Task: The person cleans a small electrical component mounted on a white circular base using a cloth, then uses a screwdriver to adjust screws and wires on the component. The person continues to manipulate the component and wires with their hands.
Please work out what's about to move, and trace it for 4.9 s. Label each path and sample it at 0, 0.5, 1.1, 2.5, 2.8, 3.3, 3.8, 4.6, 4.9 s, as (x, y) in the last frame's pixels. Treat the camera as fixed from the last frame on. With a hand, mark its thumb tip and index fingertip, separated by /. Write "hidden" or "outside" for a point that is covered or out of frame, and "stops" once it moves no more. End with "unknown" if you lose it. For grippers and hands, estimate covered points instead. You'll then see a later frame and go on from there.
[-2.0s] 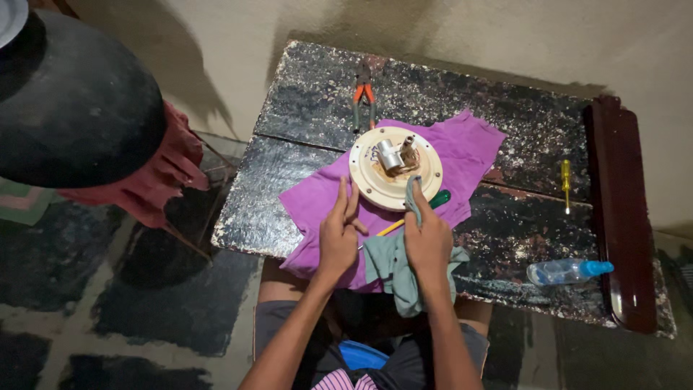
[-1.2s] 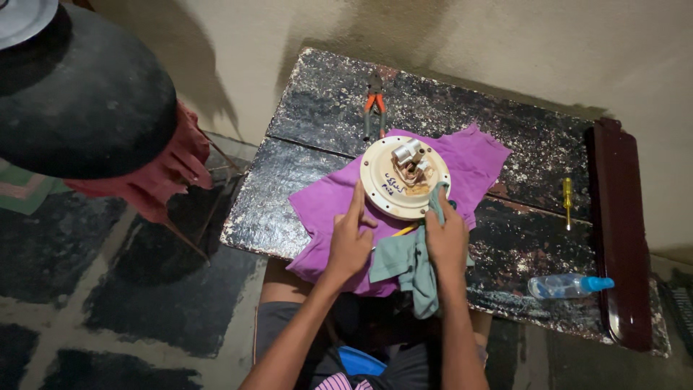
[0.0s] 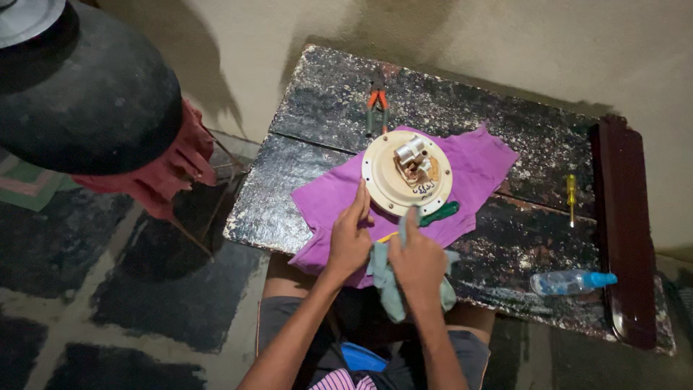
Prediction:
grey-green cleaning cloth: (390, 278) (394, 277) (389, 271) (395, 266) (396, 265) (393, 265) stops
left hand: (362, 230)/(360, 178) (370, 227)/(348, 176) (354, 213)/(341, 176) (359, 224)/(357, 179) (366, 230)/(355, 177) (360, 224)/(370, 218) (366, 221)/(377, 182) (354, 215)/(364, 201) (363, 214)/(361, 189)
right hand: (392, 236)/(409, 207) (396, 233)/(398, 204) (384, 225)/(381, 193) (405, 213)/(418, 177) (405, 213)/(419, 178) (403, 214)/(420, 179) (403, 212)/(420, 187) (411, 216)/(422, 187) (402, 219)/(419, 191)

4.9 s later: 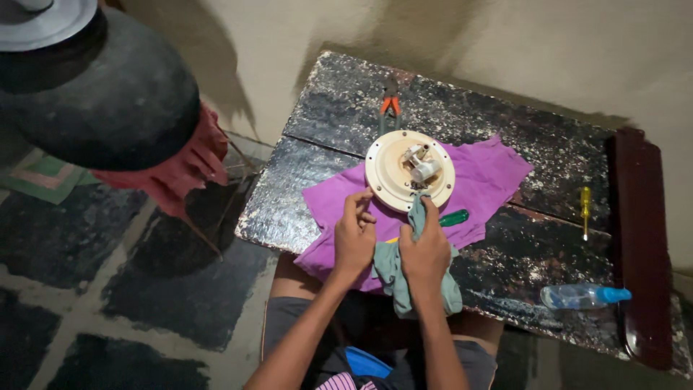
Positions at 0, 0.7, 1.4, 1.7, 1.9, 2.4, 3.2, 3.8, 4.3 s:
left hand: (369, 219)/(367, 194) (373, 219)/(372, 196) (373, 225)/(366, 185) (371, 229)/(372, 191) (370, 229)/(371, 189) (374, 234)/(384, 202) (367, 231)/(353, 182) (372, 225)/(351, 182) (376, 230)/(374, 190)
right hand: (407, 225)/(425, 198) (392, 228)/(395, 198) (408, 222)/(429, 202) (395, 227)/(410, 202) (394, 227)/(410, 200) (388, 230)/(401, 198) (390, 229)/(404, 200) (390, 229)/(400, 199) (389, 234)/(397, 198)

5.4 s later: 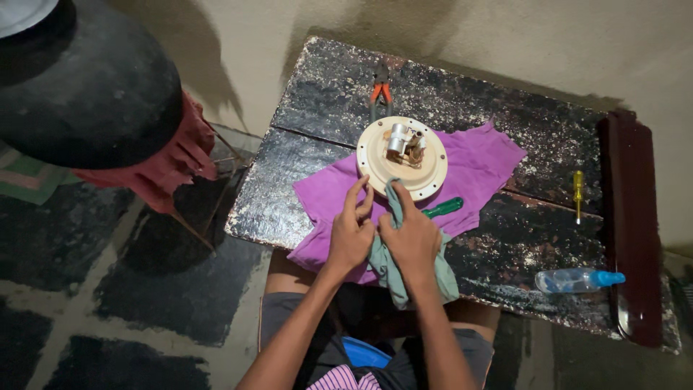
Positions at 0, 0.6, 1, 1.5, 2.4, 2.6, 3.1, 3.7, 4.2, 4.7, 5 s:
left hand: (368, 221)/(362, 175) (371, 222)/(354, 174) (369, 224)/(371, 184) (366, 216)/(355, 175) (375, 215)/(360, 170) (373, 213)/(362, 170) (372, 220)/(369, 177) (371, 219)/(357, 170) (369, 218)/(372, 207) (365, 214)/(349, 168) (364, 215)/(350, 167)
right hand: (384, 216)/(397, 182) (397, 210)/(426, 186) (399, 209)/(416, 187) (397, 211)/(415, 187) (397, 200)/(425, 171) (395, 202)/(420, 168) (383, 199)/(402, 162) (391, 195)/(406, 160) (396, 195)/(410, 159) (396, 196)/(413, 160) (392, 200)/(413, 160)

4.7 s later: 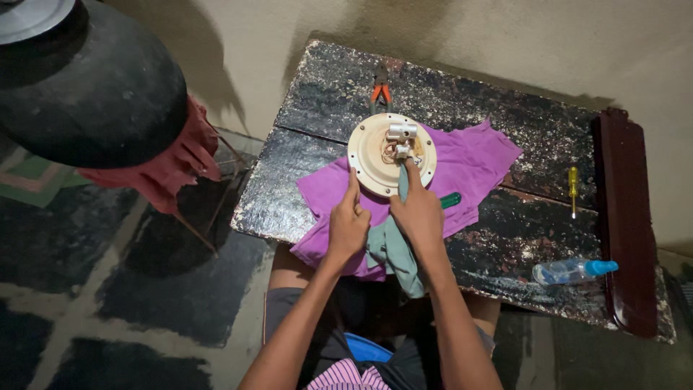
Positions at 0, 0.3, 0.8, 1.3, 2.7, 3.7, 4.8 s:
grey-green cleaning cloth: (394, 249) (395, 249) (396, 246) (396, 250) (379, 242) (346, 233) (349, 225)
left hand: (364, 212)/(348, 167) (363, 213)/(349, 166) (355, 204)/(330, 165) (361, 206)/(343, 162) (349, 138)/(349, 135) (351, 141)/(347, 139) (353, 140)/(347, 145)
right hand: (394, 194)/(411, 158) (391, 198)/(410, 159) (396, 197)/(413, 157) (394, 200)/(411, 156) (382, 203)/(404, 156) (352, 186)/(385, 147) (350, 190)/(374, 141)

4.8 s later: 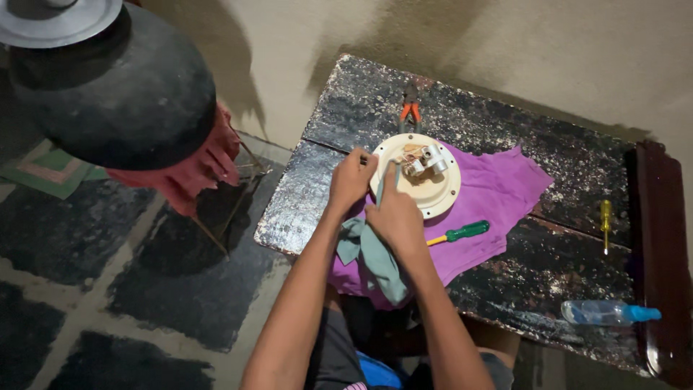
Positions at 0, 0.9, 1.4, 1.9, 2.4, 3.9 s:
cream round fan motor with capacitor: (416, 175) (410, 178) (402, 168) (397, 177) (395, 184) (395, 184)
grey-green cleaning cloth: (376, 255) (419, 288) (465, 264) (515, 274) stops
green-handled screwdriver with yellow shaft: (442, 239) (442, 239) (442, 239) (443, 250) (521, 212) (482, 218)
left hand: (376, 157)/(369, 162) (376, 155)/(369, 168) (371, 170)/(362, 161) (369, 187)/(364, 161) (403, 225)/(395, 195) (390, 227)/(397, 225)
right hand: (370, 209)/(399, 161) (452, 238)/(470, 220) (519, 240)/(521, 231) (429, 241)/(429, 233) (494, 217)/(497, 209) (453, 237)/(459, 216)

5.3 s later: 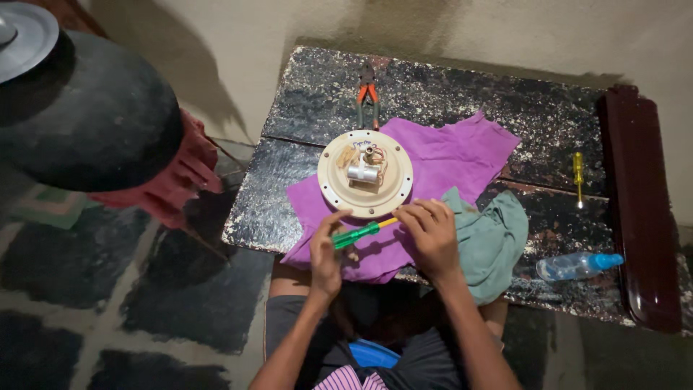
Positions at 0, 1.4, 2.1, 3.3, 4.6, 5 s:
green-handled screwdriver with yellow shaft: (388, 222) (412, 171) (407, 175) (405, 172) (404, 176) (388, 185)
left hand: (326, 235)/(348, 213) (312, 181)/(310, 176) stops
right hand: (398, 228)/(399, 212) (387, 193)/(387, 189) (384, 195)/(385, 190) (383, 192)/(382, 185) (382, 198)/(378, 195) (361, 205)/(362, 205)

